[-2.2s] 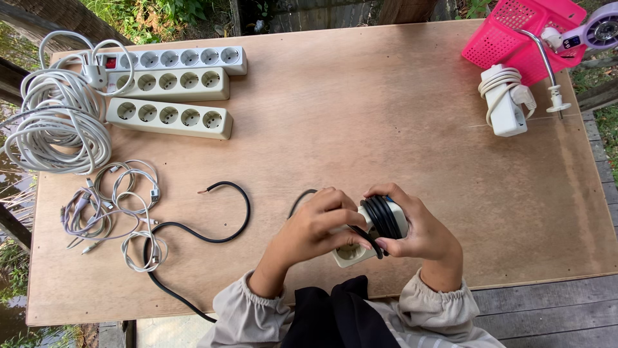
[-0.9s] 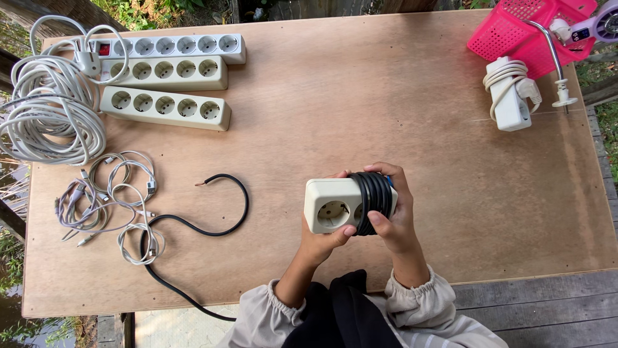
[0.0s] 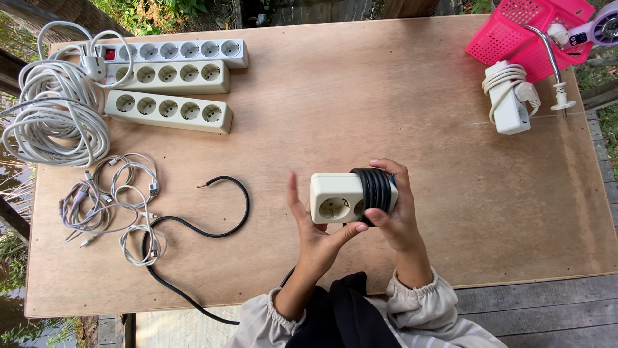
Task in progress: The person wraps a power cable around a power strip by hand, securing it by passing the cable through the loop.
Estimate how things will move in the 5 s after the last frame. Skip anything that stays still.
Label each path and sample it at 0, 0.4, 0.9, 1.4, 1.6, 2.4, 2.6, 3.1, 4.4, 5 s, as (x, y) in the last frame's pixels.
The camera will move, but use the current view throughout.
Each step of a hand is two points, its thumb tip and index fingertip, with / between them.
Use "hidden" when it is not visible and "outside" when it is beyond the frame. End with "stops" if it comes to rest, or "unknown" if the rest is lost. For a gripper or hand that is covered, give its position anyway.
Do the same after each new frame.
cream power strip with black cable: (353, 197) (353, 205) (345, 209) (351, 212) (353, 204) (408, 167) (385, 178) (346, 226) (346, 205) (344, 199)
left hand: (365, 226)/(295, 173) (368, 236)/(319, 186) (362, 243)/(315, 194) (365, 248)/(315, 191) (367, 239)/(303, 177) (333, 230)/(324, 222) (334, 232)/(325, 223) (326, 220)/(320, 207) (356, 239)/(337, 186) (357, 227)/(332, 183)
right hand: (365, 205)/(375, 165) (364, 213)/(373, 165) (350, 226)/(362, 174) (361, 230)/(370, 176) (365, 217)/(380, 170) (395, 181)/(442, 160) (375, 197)/(407, 158) (363, 246)/(353, 193) (365, 219)/(361, 159) (355, 205)/(364, 159)

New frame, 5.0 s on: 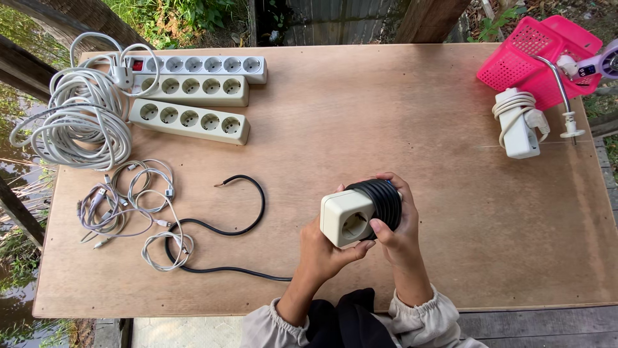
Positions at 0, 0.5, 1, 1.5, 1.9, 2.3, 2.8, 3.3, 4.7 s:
cream power strip with black cable: (360, 212) (374, 199) (377, 200) (422, 183) (365, 220) (356, 233) (369, 213) (364, 211) (366, 207)
thin white USB cable: (165, 238) (165, 238) (165, 238) (200, 234) (205, 231) (213, 224) (228, 225) (235, 229) (248, 233)
left hand: (372, 240)/(349, 196) (374, 232)/(353, 220) (366, 226)/(352, 228) (360, 243)/(350, 236) (352, 232)/(345, 217) (350, 216)/(343, 203) (352, 257)/(349, 183) (374, 253)/(350, 181) (370, 239)/(348, 205)
right hand: (372, 219)/(381, 174) (380, 210)/(410, 176) (366, 216)/(417, 182) (406, 195)/(460, 170) (364, 240)/(373, 190) (372, 244)/(364, 194) (394, 206)/(375, 175) (375, 230)/(379, 173) (365, 227)/(391, 172)

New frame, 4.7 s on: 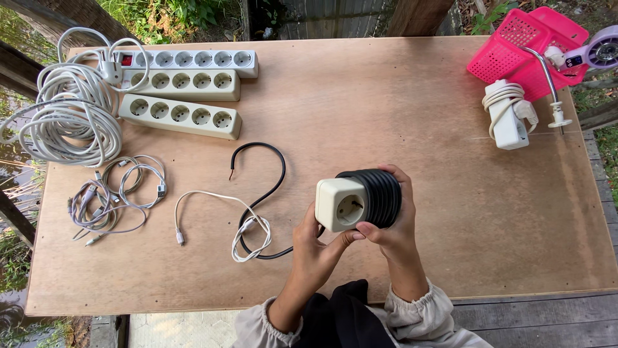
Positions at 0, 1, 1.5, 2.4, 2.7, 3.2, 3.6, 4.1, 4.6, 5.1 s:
cream power strip with black cable: (358, 201) (405, 175) (368, 207) (354, 221) (355, 212) (353, 205) (356, 196) (381, 182) (374, 180) (371, 189)
thin white USB cable: (241, 228) (279, 219) (288, 190) stops
left hand: (362, 232)/(341, 199) (354, 231)/(347, 224) (353, 241)/(348, 227) (327, 237)/(335, 206) (359, 250)/(330, 185) (351, 238)/(327, 184) (355, 227)/(319, 176) (348, 217)/(333, 180) (358, 222)/(333, 185) (342, 221)/(334, 196)
right hand: (357, 221)/(383, 166) (383, 193)/(442, 160) (364, 241)/(376, 177) (374, 236)/(350, 183) (375, 220)/(360, 170) (359, 225)/(363, 167) (372, 208)/(377, 161) (386, 199)/(414, 159) (359, 199)/(415, 167) (350, 214)/(413, 172)

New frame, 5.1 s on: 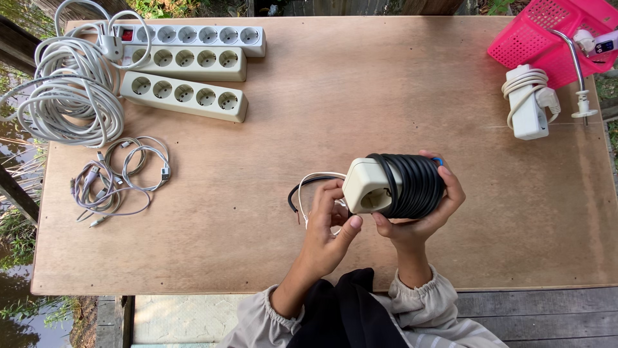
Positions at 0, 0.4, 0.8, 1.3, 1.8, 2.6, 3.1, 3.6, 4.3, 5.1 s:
cream power strip with black cable: (394, 186) (384, 193) (375, 209) (384, 203) (366, 209) (369, 211) (366, 210) (364, 205) (375, 199) (366, 201)
left hand: (361, 218)/(352, 191) (355, 219)/(331, 173) (325, 194)/(335, 202) (360, 226)/(347, 172) (371, 249)/(337, 179) (381, 253)/(341, 185) (382, 250)/(340, 188) (375, 236)/(336, 183) (369, 232)/(340, 182) (354, 226)/(345, 196)
right hand: (371, 212)/(442, 169) (358, 222)/(429, 177) (357, 245)/(413, 186) (380, 238)/(424, 171) (371, 257)/(397, 169) (383, 230)/(409, 182) (376, 235)/(409, 186) (369, 234)/(406, 184) (371, 234)/(422, 193) (380, 227)/(382, 168)

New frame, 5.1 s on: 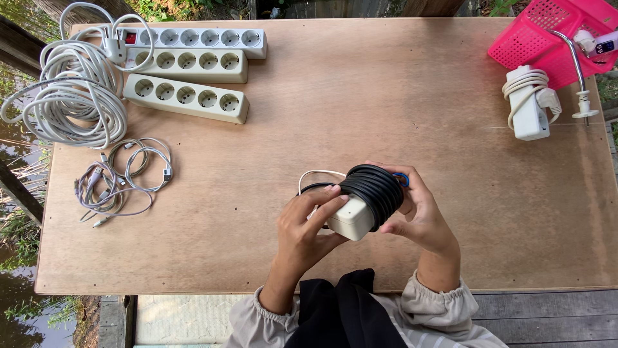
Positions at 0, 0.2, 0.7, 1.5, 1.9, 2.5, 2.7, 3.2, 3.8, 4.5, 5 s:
cream power strip with black cable: (365, 201) (367, 198) (364, 197) (411, 177) (416, 175) (481, 169) (436, 166) (383, 203) (380, 210) (365, 200) (370, 198)
thin white USB cable: (314, 186) (314, 186) (314, 186) (314, 186) (323, 208) (329, 213) (334, 210) (352, 260) stops
left hand: (353, 226)/(344, 196) (353, 223)/(349, 196) (361, 223)/(336, 192) (359, 202)/(357, 187) (364, 204)/(369, 187) (382, 243)/(369, 241) (390, 252)/(379, 243) (361, 219)/(353, 210) (360, 235)/(350, 203) (375, 238)/(337, 179) (382, 234)/(338, 175)
right hand: (379, 227)/(381, 168) (377, 225)/(389, 170) (375, 224)/(388, 164) (415, 201)/(452, 155) (420, 197)/(454, 155) (450, 181)/(534, 173) (406, 185)/(481, 156) (383, 239)/(394, 171) (406, 231)/(386, 167) (382, 223)/(383, 158) (379, 215)/(400, 156)

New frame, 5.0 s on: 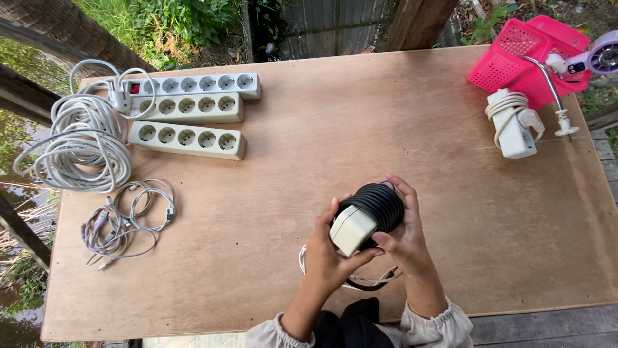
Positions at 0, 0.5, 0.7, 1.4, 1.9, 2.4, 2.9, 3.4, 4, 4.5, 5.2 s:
cream power strip with black cable: (366, 217) (363, 215) (367, 218) (367, 208) (355, 219) (347, 203) (344, 202) (342, 207) (336, 201) (362, 191) (351, 189)
left hand: (380, 252)/(335, 197) (371, 241)/(335, 204) (376, 244)/(338, 205) (361, 235)/(336, 208) (348, 254)/(327, 195) (344, 226)/(319, 184) (342, 225)/(320, 179) (350, 219)/(331, 180) (350, 219)/(323, 177) (340, 224)/(344, 199) (348, 217)/(345, 209)
right hand: (375, 234)/(392, 176) (395, 233)/(386, 186) (374, 246)/(387, 187) (361, 238)/(404, 192) (385, 272)/(396, 228) (352, 219)/(359, 180) (348, 227)/(354, 182) (334, 231)/(340, 187) (326, 223)/(344, 177) (344, 210)/(370, 170) (338, 211)/(364, 167)

